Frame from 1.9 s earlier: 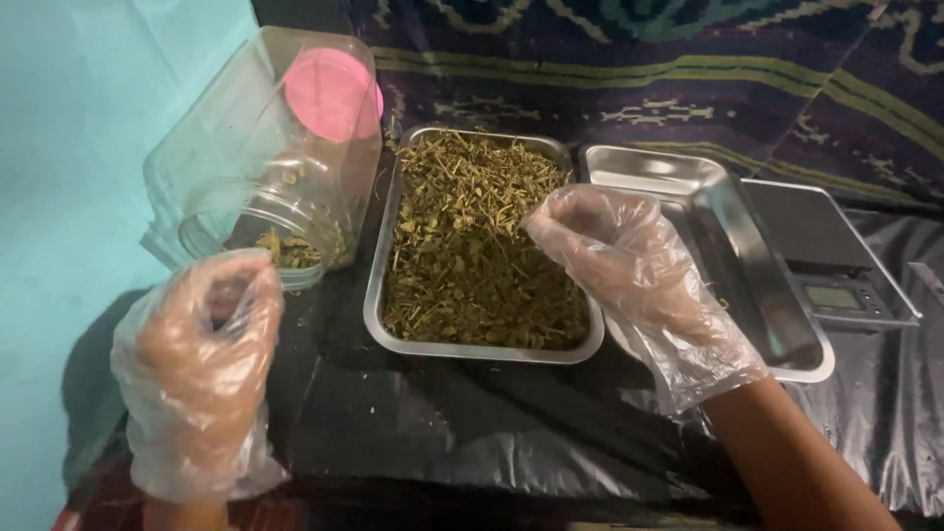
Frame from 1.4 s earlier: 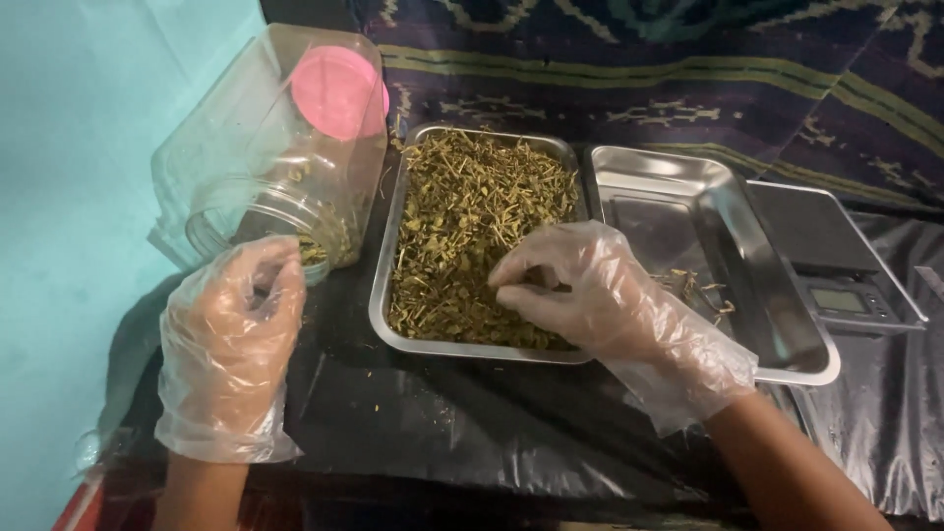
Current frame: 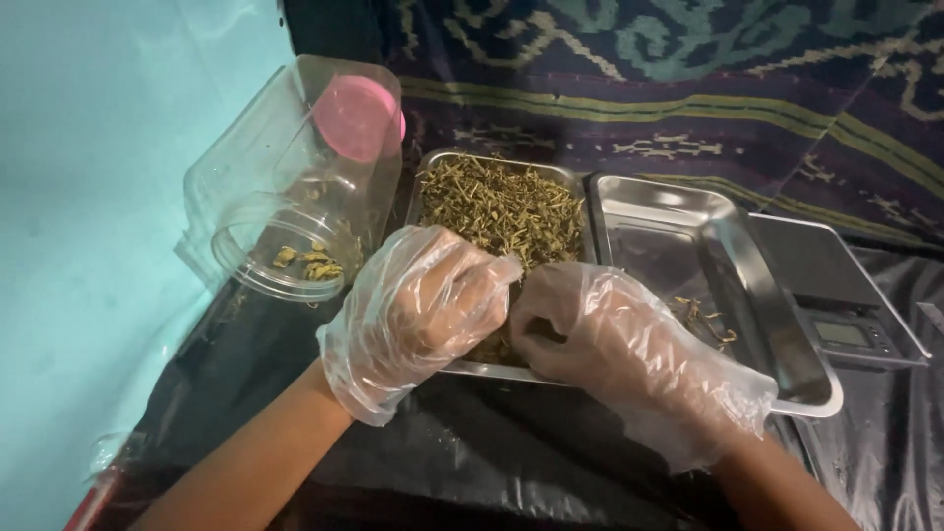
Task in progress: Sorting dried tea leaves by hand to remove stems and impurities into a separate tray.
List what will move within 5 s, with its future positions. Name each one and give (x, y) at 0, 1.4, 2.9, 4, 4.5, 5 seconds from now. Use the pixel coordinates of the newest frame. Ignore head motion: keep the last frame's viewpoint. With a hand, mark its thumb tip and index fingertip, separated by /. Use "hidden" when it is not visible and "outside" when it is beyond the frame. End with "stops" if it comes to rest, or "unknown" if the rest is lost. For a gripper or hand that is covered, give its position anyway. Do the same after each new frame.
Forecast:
left hand: (497, 261)/(500, 280) (511, 275)/(496, 304) (312, 269)/(313, 227) (521, 271)/(542, 258) (542, 296)/(550, 267) (496, 300)/(504, 283)
right hand: (521, 331)/(524, 340) (535, 342)/(545, 353) (560, 273)/(557, 275) (533, 309)/(534, 302) (543, 288)/(566, 308) (557, 282)/(560, 279)

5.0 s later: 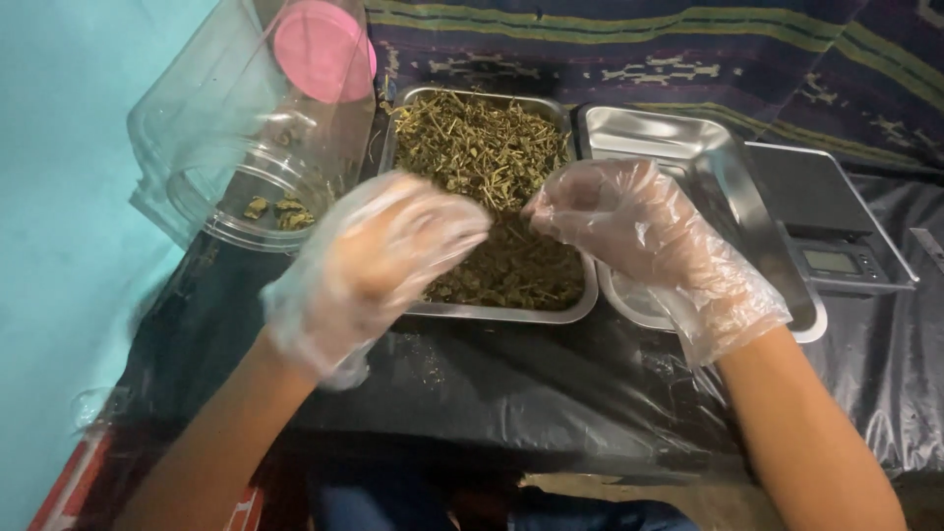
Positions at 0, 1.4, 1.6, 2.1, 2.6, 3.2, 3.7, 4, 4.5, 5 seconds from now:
left hand: (472, 239)/(479, 220) (471, 277)/(479, 270) (332, 261)/(333, 252) (280, 243)/(289, 248) (482, 157)/(485, 154) (429, 151)/(453, 148) (398, 136)/(471, 180) (417, 158)/(441, 164) (480, 189)/(494, 183) (496, 179)/(521, 180)
right hand: (539, 220)/(542, 216) (497, 255)/(501, 255) (531, 195)/(539, 206) (548, 234)/(541, 227) (594, 180)/(581, 200) (563, 168)/(559, 185) (612, 256)/(610, 256) (621, 237)/(623, 240) (616, 220)/(608, 223) (527, 272)/(518, 257)

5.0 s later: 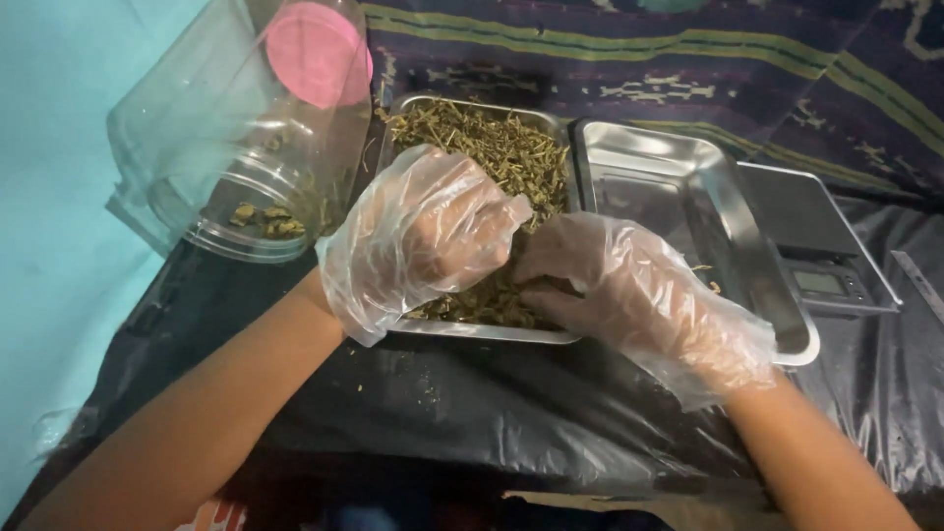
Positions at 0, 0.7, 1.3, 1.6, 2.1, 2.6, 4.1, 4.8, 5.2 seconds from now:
thin dried tea stem: hidden hidden (555, 238) (557, 232) (631, 231) hidden hidden hidden hidden
left hand: (503, 202)/(528, 204) (499, 205)/(518, 209) (493, 209)/(510, 201) (498, 216)/(517, 201) (510, 240)/(484, 235) (501, 203)/(521, 205) (496, 178)/(467, 216) (477, 184)/(489, 194) (478, 191)/(485, 206)
right hand: (529, 295)/(519, 279) (587, 229)/(573, 231) (558, 239)/(561, 224) (558, 227)/(558, 226) (654, 222)/(646, 218) (594, 251)/(598, 258) (499, 220)/(506, 212) (609, 204)/(601, 208) (535, 244)/(529, 221)

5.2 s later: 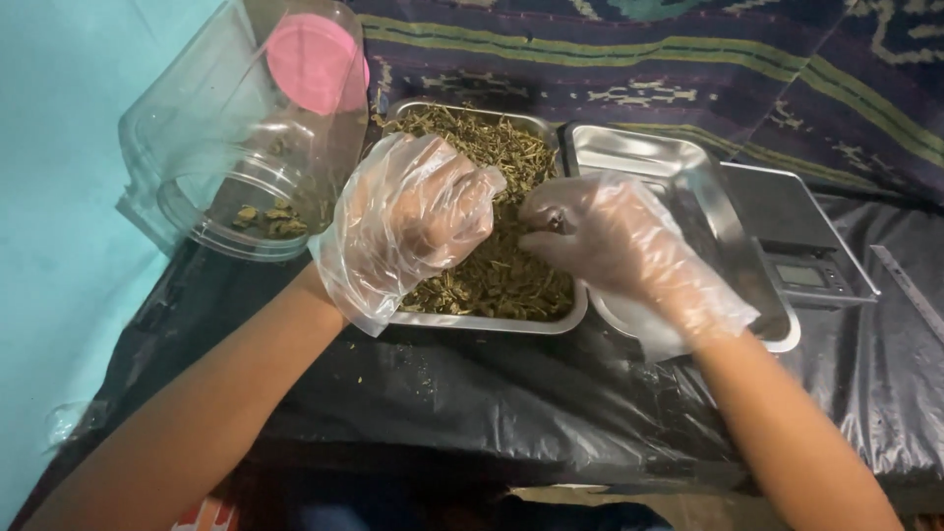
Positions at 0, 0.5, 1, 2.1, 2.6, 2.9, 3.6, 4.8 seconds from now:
left hand: (474, 185)/(480, 199) (517, 221)/(524, 192) (491, 219)/(497, 186) (260, 217)/(258, 204) (468, 233)/(498, 224) (489, 208)/(500, 215) (525, 240)/(522, 224) (484, 201)/(460, 209)
right hand: (529, 237)/(523, 215) (549, 230)/(542, 210) (563, 189)/(559, 192) (627, 173)/(623, 205) (618, 187)/(613, 199) (595, 197)/(608, 204) (538, 238)/(541, 233) (658, 169)/(677, 193)

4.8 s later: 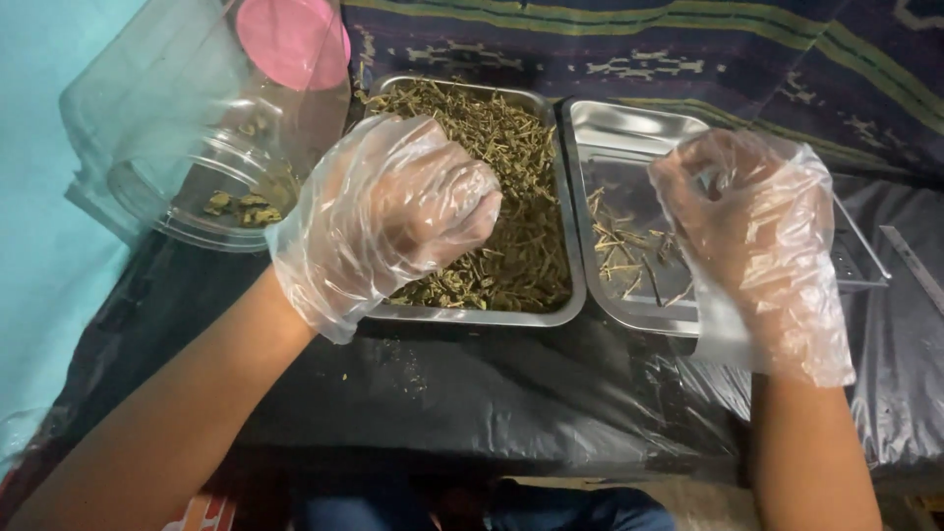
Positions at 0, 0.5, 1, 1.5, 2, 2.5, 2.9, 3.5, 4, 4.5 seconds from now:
pinch of dried tea leaves: hidden hidden hidden hidden hidden hidden hidden (492, 204) (475, 204) (464, 214)
left hand: (474, 189)/(448, 198) (459, 203)/(454, 203) (473, 211)/(451, 201) (474, 219)/(460, 155) (440, 159)/(446, 161) (456, 182)/(456, 187) (454, 175)/(464, 189) (489, 182)/(481, 200) (498, 184)/(472, 191) (472, 193)/(482, 189)
right hand: (662, 151)/(681, 176) (625, 197)/(615, 178) (637, 188)/(677, 212) (571, 213)/(562, 204) (467, 256)/(490, 266) (483, 263)/(492, 277) (481, 256)/(489, 272) (501, 220)/(513, 232) (593, 178)/(575, 189) (515, 251)/(516, 240)

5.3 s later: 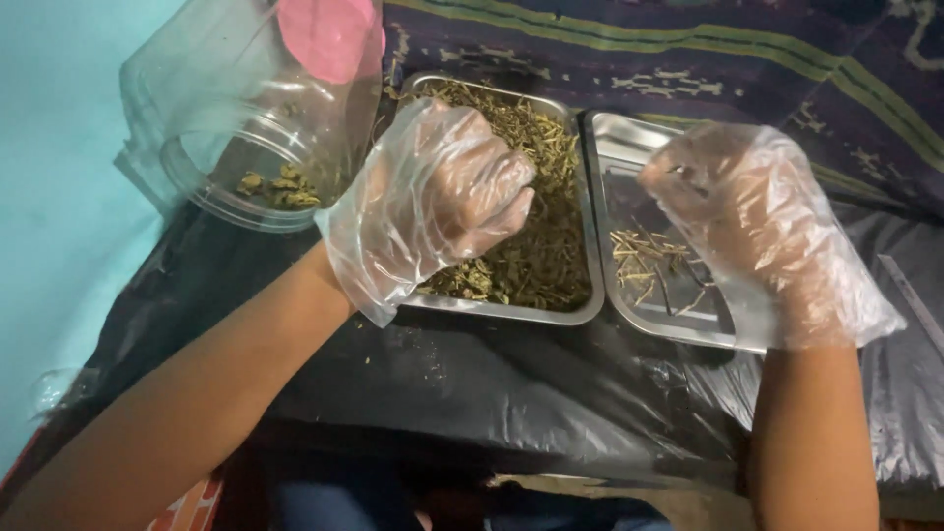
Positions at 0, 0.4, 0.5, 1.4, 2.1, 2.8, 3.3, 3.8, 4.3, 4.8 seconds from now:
left hand: (515, 169)/(498, 180) (509, 153)/(504, 160) (517, 155)/(514, 159) (504, 183)/(534, 175) (252, 168)/(248, 148) (548, 232)/(553, 210) (262, 195)/(267, 197) (282, 206)/(289, 200) (549, 151)/(533, 172) (543, 173)/(571, 175)
right hand: (639, 174)/(640, 179) (550, 274)/(542, 262) (548, 264)/(543, 261) (524, 249)/(515, 243) (522, 259)/(527, 254) (561, 226)/(573, 215) (541, 252)/(541, 250) (565, 229)/(550, 219) (541, 257)/(541, 265) (586, 224)/(588, 188)

